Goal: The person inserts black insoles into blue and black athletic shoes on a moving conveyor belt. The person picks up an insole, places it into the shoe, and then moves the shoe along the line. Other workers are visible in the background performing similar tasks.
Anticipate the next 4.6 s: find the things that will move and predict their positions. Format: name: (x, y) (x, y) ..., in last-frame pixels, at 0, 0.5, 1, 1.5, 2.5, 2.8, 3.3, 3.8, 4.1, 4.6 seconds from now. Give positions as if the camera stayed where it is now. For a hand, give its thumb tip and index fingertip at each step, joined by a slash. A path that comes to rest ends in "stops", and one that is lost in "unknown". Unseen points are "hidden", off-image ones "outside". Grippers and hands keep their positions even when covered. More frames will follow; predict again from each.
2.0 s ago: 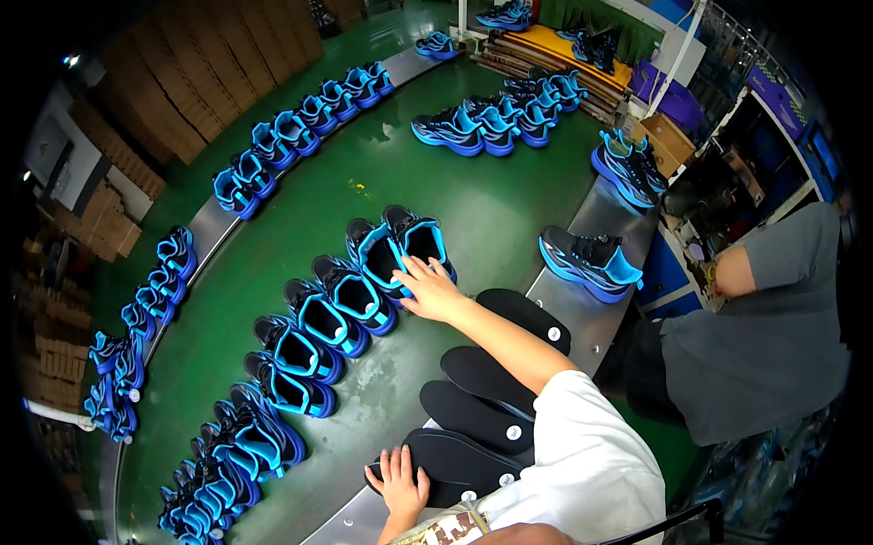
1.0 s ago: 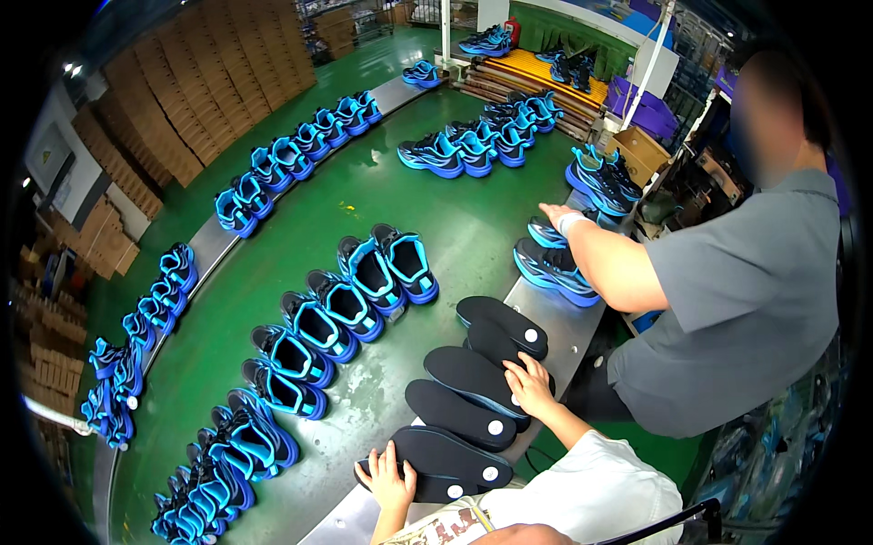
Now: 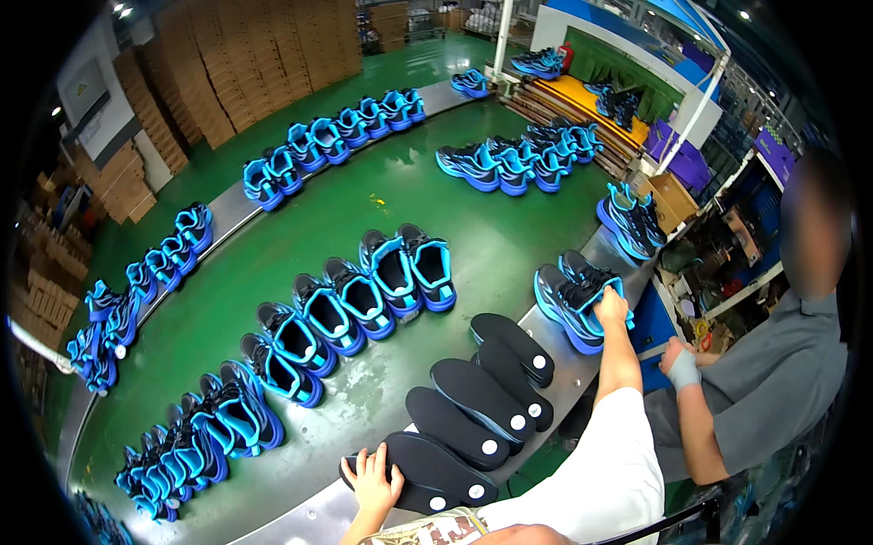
blue and black athletic shoe: (567, 308) (383, 424) outside outside stops
blue and black athletic shoe: (595, 286) (381, 469) outside outside stops
black insole with white sticker: (439, 469) (439, 469) (439, 469) (414, 451) outside (340, 529) (353, 529) (356, 528) (361, 525) (366, 522)
left hand: (395, 467)/(382, 446) (287, 505)/(263, 496) outside/(305, 536) (300, 527)/(303, 523) (304, 536)/(304, 525) (306, 535)/(304, 525) (311, 535)/(310, 528) (315, 532)/(322, 533) (319, 532)/(326, 533) (323, 529)/(330, 530)
right hand: (598, 300)/(608, 289) (443, 393)/(428, 370) (354, 540)/(348, 522) (434, 491)/(442, 477) outside outside/(358, 543) outside/(372, 537) (368, 541)/(367, 537) (375, 537)/(374, 533) (377, 533)/(378, 528)

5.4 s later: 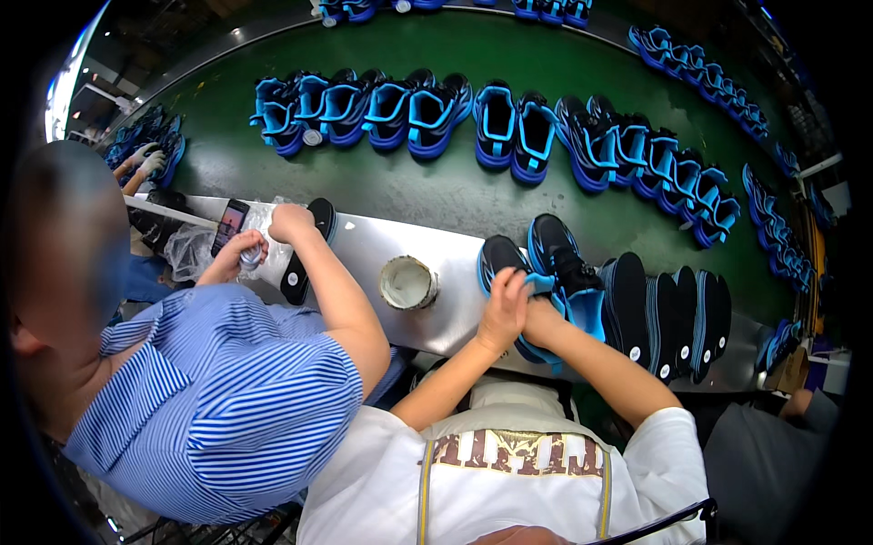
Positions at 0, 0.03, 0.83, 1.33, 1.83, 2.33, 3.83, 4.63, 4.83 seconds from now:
blue and black athletic shoe: (513, 293) (515, 294) (524, 293) (532, 304) (536, 306) (534, 303) (558, 319) stops
blue and black athletic shoe: (567, 277) (567, 277) (567, 277) (567, 277) (567, 277) (567, 277) (609, 292) (598, 282) (602, 284)
black insole with white sticker: (666, 324) (666, 324) (666, 324) (666, 324) (666, 324) (666, 324) (688, 327) (610, 300) (618, 300)
left hand: (524, 288)/(517, 267) (524, 289)/(520, 269) (536, 299)/(529, 267) (539, 302)/(541, 294) (524, 325)/(541, 315) (545, 333)/(548, 319) (609, 320)/(626, 278) (604, 269)/(595, 269) (615, 279)/(598, 270)
right hand: (520, 325)/(513, 310) (517, 321)/(510, 308) (539, 328)/(534, 315) (566, 386)/(569, 379) (578, 382)/(576, 368) (568, 378)/(568, 368) (668, 352)/(687, 339) (602, 310)/(600, 307) (604, 312)/(607, 306)

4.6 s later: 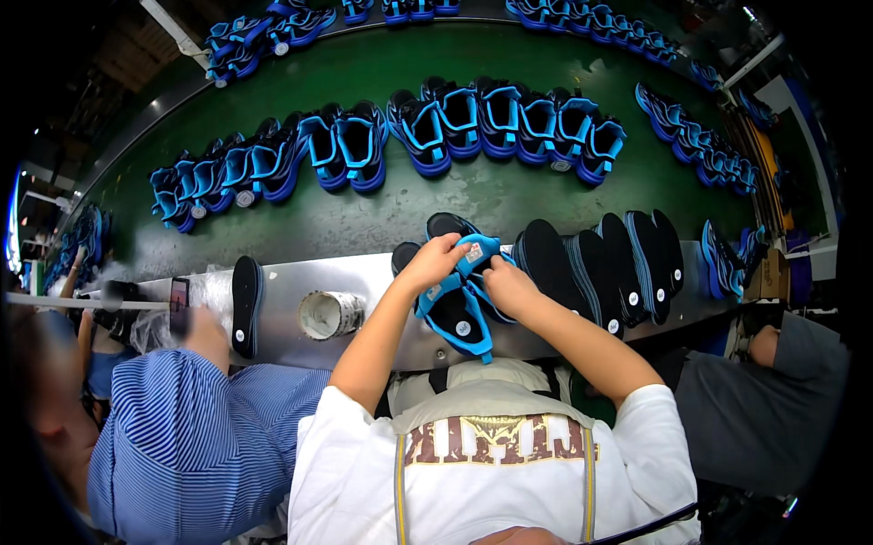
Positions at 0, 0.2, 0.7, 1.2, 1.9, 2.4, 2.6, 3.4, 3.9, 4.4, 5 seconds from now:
blue and black athletic shoe: (475, 262) (479, 262) (483, 263) (481, 261) (491, 261) (500, 268) (501, 269) (508, 269) (512, 273) (517, 278) (521, 277)
black insole with white sticker: (484, 275) (490, 272) (499, 277) (493, 277) (501, 283) (520, 286) (552, 291) stops
left hand: (469, 247)/(466, 250) (484, 253)/(470, 250) (483, 248)/(474, 260) (486, 251)/(469, 263) (495, 252)/(478, 266) (509, 271)/(503, 250) (508, 274)/(502, 252) (511, 268)/(507, 252) (565, 250)/(550, 256) (530, 305)/(528, 304) (536, 302)/(533, 304)
right hand: (490, 287)/(491, 285) (490, 288)/(493, 282) (513, 306)/(518, 296) (501, 289)/(503, 286) (511, 302)/(511, 297) (533, 327)/(539, 316) (544, 326)/(548, 315) (541, 332)/(530, 303) (563, 329)/(564, 315) (569, 336)/(570, 320) (571, 335)/(573, 319)

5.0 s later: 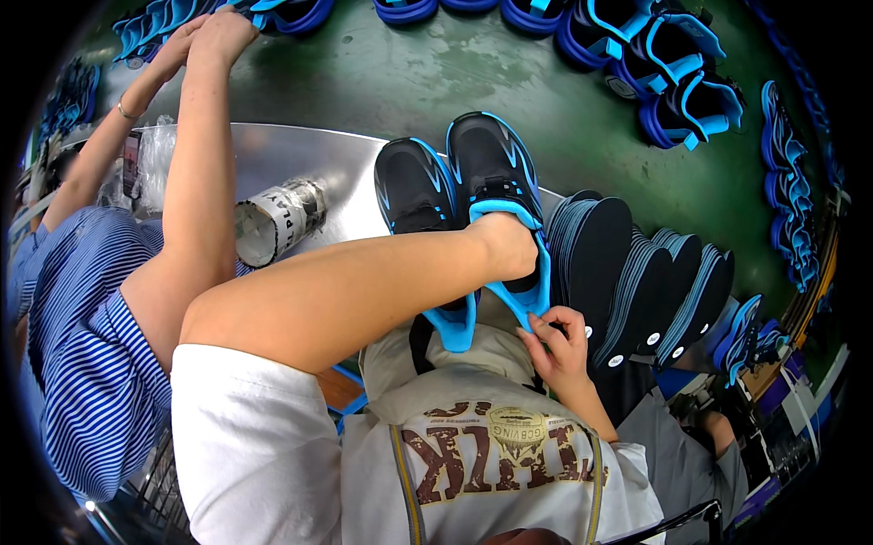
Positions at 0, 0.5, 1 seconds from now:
blue and black athletic shoe: (426, 234) (426, 234) (468, 294)
blue and black athletic shoe: (501, 214) (522, 264) (550, 261)
left hand: (499, 266)/(495, 267) (536, 210)/(533, 212) (279, 197)/(265, 190)
right hand: (521, 334)/(533, 319) (519, 329)/(536, 305) (538, 330)/(546, 302)

